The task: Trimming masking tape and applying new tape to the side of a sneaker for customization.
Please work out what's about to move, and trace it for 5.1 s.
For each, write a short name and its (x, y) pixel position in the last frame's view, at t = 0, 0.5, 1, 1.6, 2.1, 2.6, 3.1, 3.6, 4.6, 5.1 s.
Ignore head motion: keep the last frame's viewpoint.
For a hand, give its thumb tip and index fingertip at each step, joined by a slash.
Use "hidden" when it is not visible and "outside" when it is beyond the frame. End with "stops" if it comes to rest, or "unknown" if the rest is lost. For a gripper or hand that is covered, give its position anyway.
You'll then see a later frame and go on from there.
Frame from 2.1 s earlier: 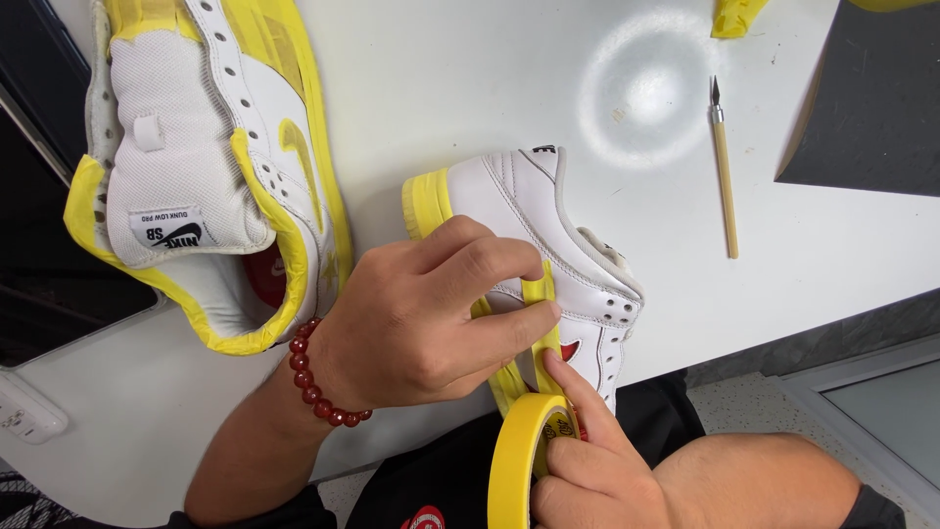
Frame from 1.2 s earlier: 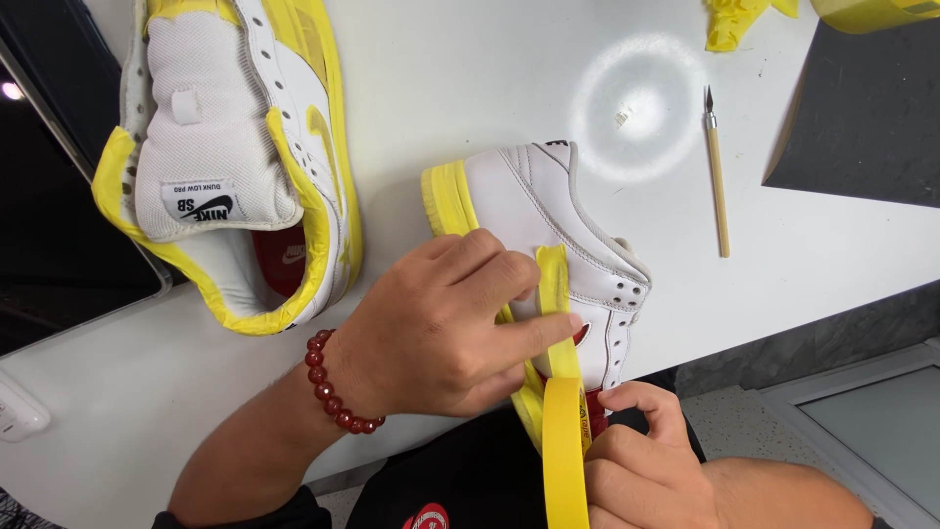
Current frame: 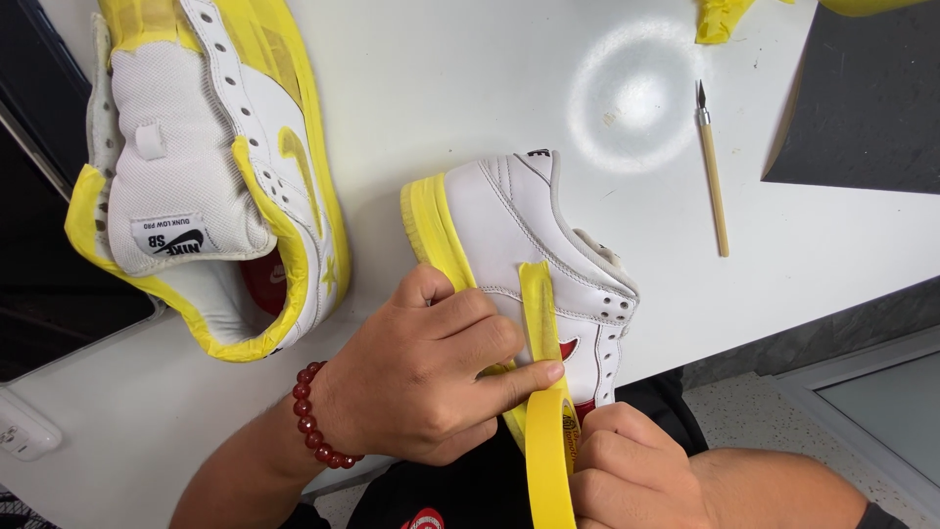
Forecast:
white sneaker with red toe: (543, 314) (543, 316) (542, 318) (551, 316) (555, 313) (553, 320) (550, 320) (546, 324) (531, 375) (564, 395)
narrow yellow masking tape roll: (552, 464) (570, 468) (564, 473) (565, 463) (544, 467) (527, 477) (530, 475) (491, 508) (474, 528) (738, 227)
left hand: (520, 399)/(557, 365) (498, 403)/(552, 371) (522, 409)/(552, 389) (570, 424)/(571, 380) (568, 427)/(561, 407) (561, 418)/(543, 410) (560, 415)/(539, 406) (545, 490)/(509, 450) (473, 460)/(439, 453) (535, 413)/(523, 372)
right hand: (551, 504)/(602, 506) (566, 510)/(602, 503) (569, 520)/(584, 501) (594, 416)/(580, 381) (606, 378)/(582, 360) (621, 414)/(609, 377) (643, 411)/(576, 367) (637, 414)/(592, 368) (612, 510)/(632, 484) (722, 299)/(767, 297)

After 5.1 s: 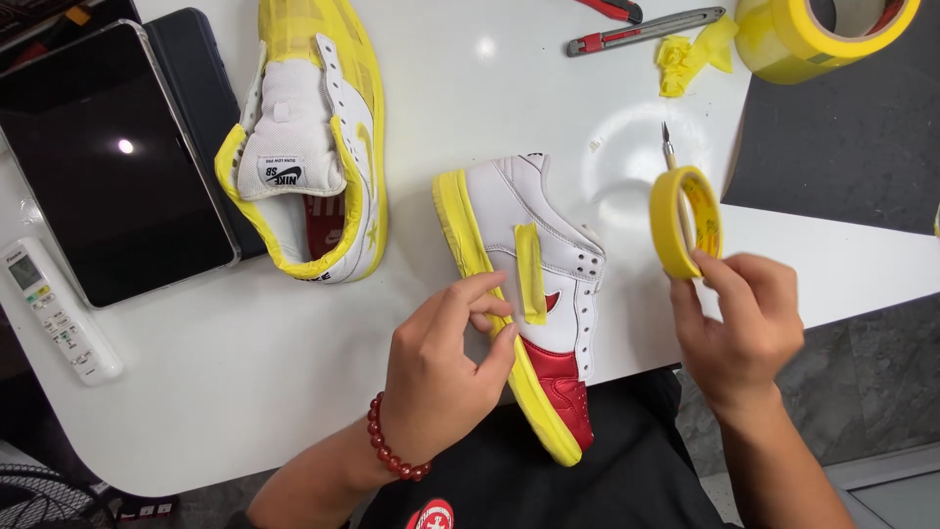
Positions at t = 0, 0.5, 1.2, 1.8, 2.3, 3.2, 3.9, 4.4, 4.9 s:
white sneaker with red toe: (529, 294) (535, 295) (549, 300) (545, 299) (534, 295) (525, 272) stops
narrow yellow masking tape roll: (686, 223) (652, 215) stops
left hand: (511, 327)/(500, 278) (526, 325)/(513, 283) (524, 325)/(541, 311) (535, 328)/(541, 319) (525, 332)/(529, 312) (496, 319)/(538, 299) (544, 301)/(540, 209) (524, 304)/(567, 207) (516, 276)/(542, 198)
right hand: (671, 272)/(700, 262) (640, 301)/(652, 286) (585, 323)/(596, 308) (582, 326)/(583, 305) (552, 331)/(552, 305) (565, 333)/(563, 316) (575, 344)/(572, 325) (579, 356)/(575, 338) (582, 350)/(582, 335)

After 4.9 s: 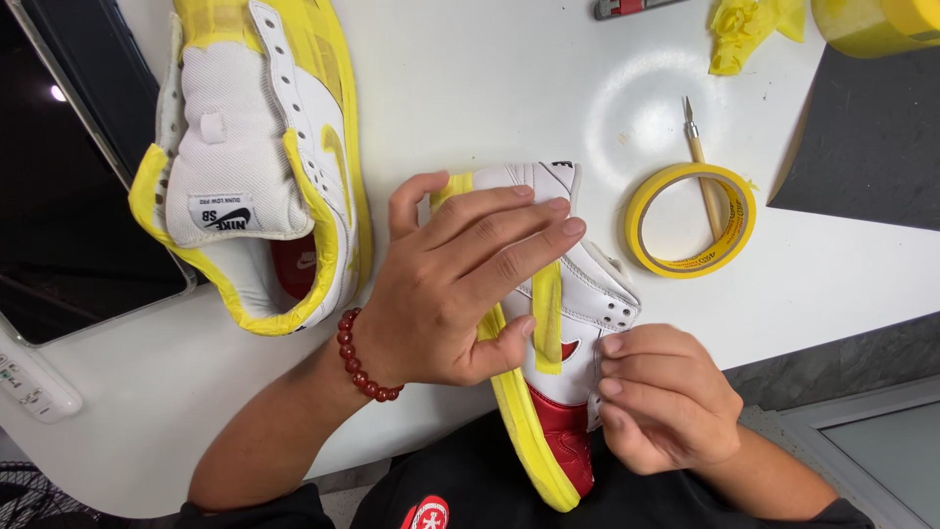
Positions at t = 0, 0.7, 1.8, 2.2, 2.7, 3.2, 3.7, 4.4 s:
white sneaker with red toe: (546, 326) (537, 324) (533, 311) (537, 314) (540, 318) (537, 317) (530, 324) (521, 324)
left hand: (533, 315)/(574, 229) (500, 315)/(561, 207) (524, 308)/(575, 206) (536, 264)/(579, 176) (526, 279)/(570, 183) (512, 231)/(543, 169) (508, 236)/(538, 186) (509, 232)/(534, 185)
right hand: (607, 400)/(607, 381) (546, 312)/(586, 199) (567, 352)/(595, 217) (580, 365)/(596, 224) (579, 366)/(603, 228) (555, 294)/(595, 192) (556, 284)/(598, 154) (541, 288)/(595, 157)

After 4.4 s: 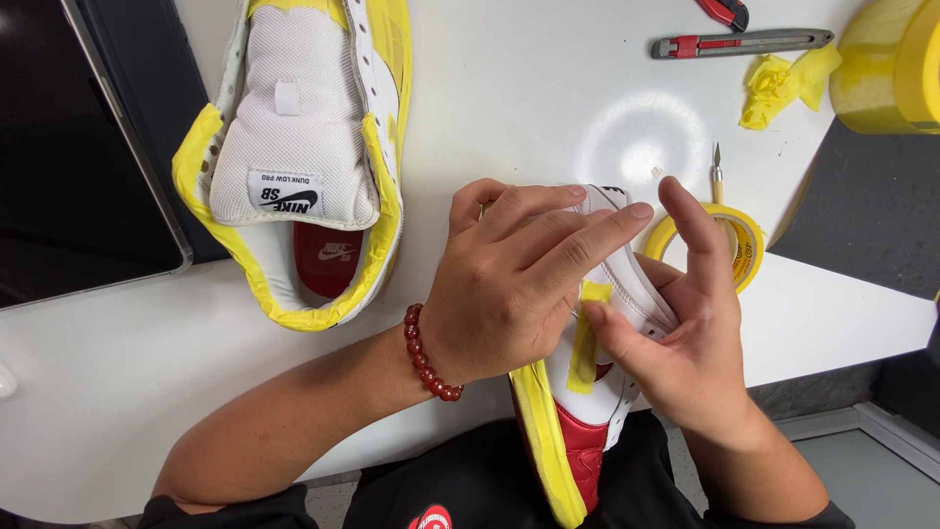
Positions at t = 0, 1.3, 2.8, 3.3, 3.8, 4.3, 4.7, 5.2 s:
white sneaker with red toe: (585, 345) (588, 342) (594, 339) (593, 341) (588, 342) (575, 347) (564, 342) (539, 338)
left hand: (586, 251)/(641, 210) (606, 257)/(651, 219) (601, 244)/(639, 207) (589, 249)/(631, 206) (614, 260)/(643, 206) (615, 318)/(646, 220) (596, 286)/(619, 224) (561, 355)/(421, 218)
right hand: (598, 309)/(672, 185) (574, 366)/(685, 272) (606, 346)/(681, 249) (608, 337)/(667, 244) (612, 289)/(667, 227) (692, 323)/(682, 241) (647, 324)/(620, 272) (681, 356)/(664, 307)

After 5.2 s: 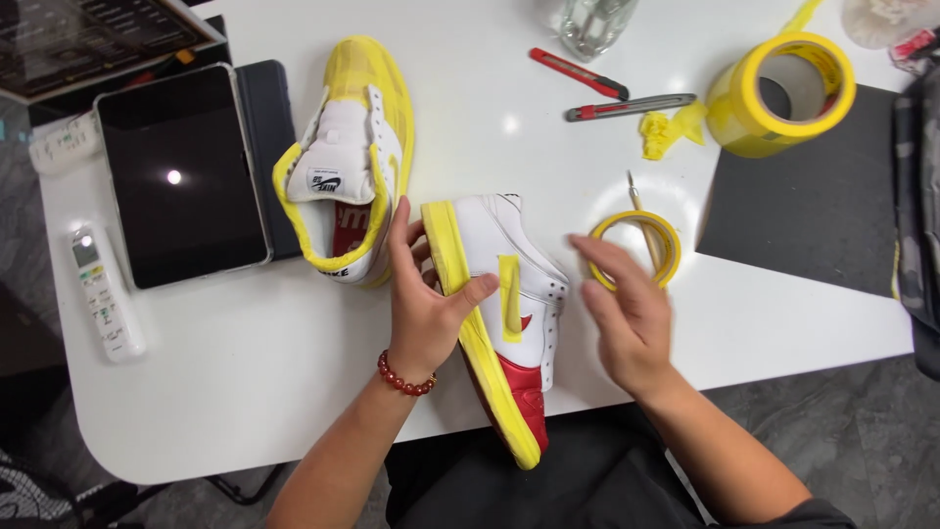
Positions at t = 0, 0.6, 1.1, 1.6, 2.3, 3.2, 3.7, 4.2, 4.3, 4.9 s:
narrow yellow masking tape roll: (633, 251) (631, 278) (519, 439) (480, 452) (495, 435) (505, 418) (540, 429) (538, 447) (539, 467) (570, 476)
left hand: (492, 279)/(407, 204) (506, 329)/(482, 280) (496, 488)/(479, 433) outside/(478, 503) (491, 504)/(485, 477) (494, 446)/(493, 417) (482, 378)/(477, 364) (510, 360)/(504, 350) (518, 383)/(513, 370) (515, 358)/(521, 350)
right hand: (581, 287)/(565, 255) (649, 328)/(656, 310) (584, 500)/(570, 448) (520, 450)/(515, 438) (480, 514)/(499, 489) (517, 470)/(513, 449) (505, 486)/(521, 451) (547, 511)/(535, 437) (568, 506)/(536, 457) (524, 422)/(528, 394)

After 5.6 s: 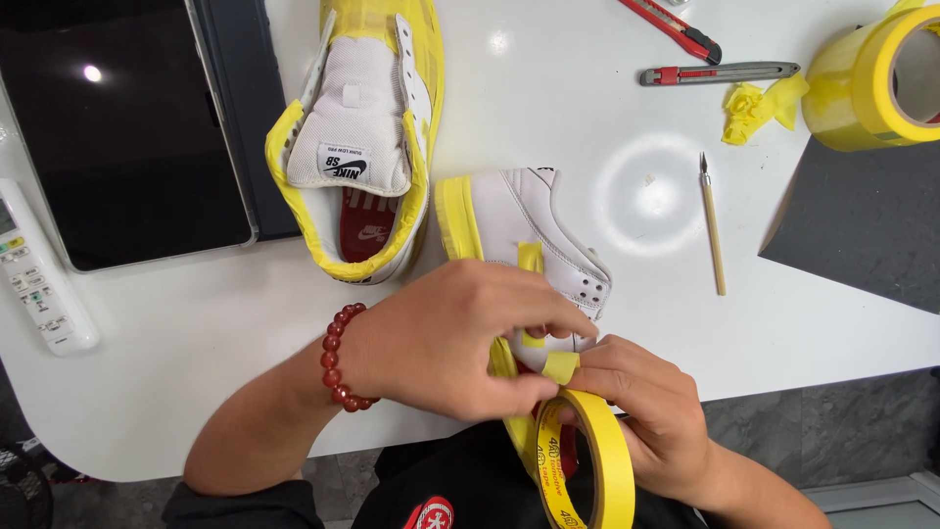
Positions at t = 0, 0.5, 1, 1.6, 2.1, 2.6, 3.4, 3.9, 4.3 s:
white sneaker with red toe: (535, 294) (541, 285) (547, 284) (544, 270) (547, 268) stops
narrow yellow masking tape roll: (583, 464) (583, 443) (558, 418) (570, 395) (569, 390) (571, 387) (569, 383) (574, 384) (579, 383)
left hand: (545, 392)/(584, 345) (546, 321)/(568, 309) (550, 297)/(565, 281) (549, 295)/(555, 282) (547, 293)/(539, 288) (549, 294)/(548, 284) (554, 288)/(550, 279) (556, 287)/(561, 269) (556, 287)/(566, 257)
right hand: (557, 419)/(562, 382) (551, 405)/(547, 369) (551, 382)/(551, 344) (548, 379)/(551, 337) (552, 387)/(553, 342) (551, 382)/(553, 343) (552, 379)/(553, 339) (552, 378)/(555, 338) (559, 383)/(559, 341)

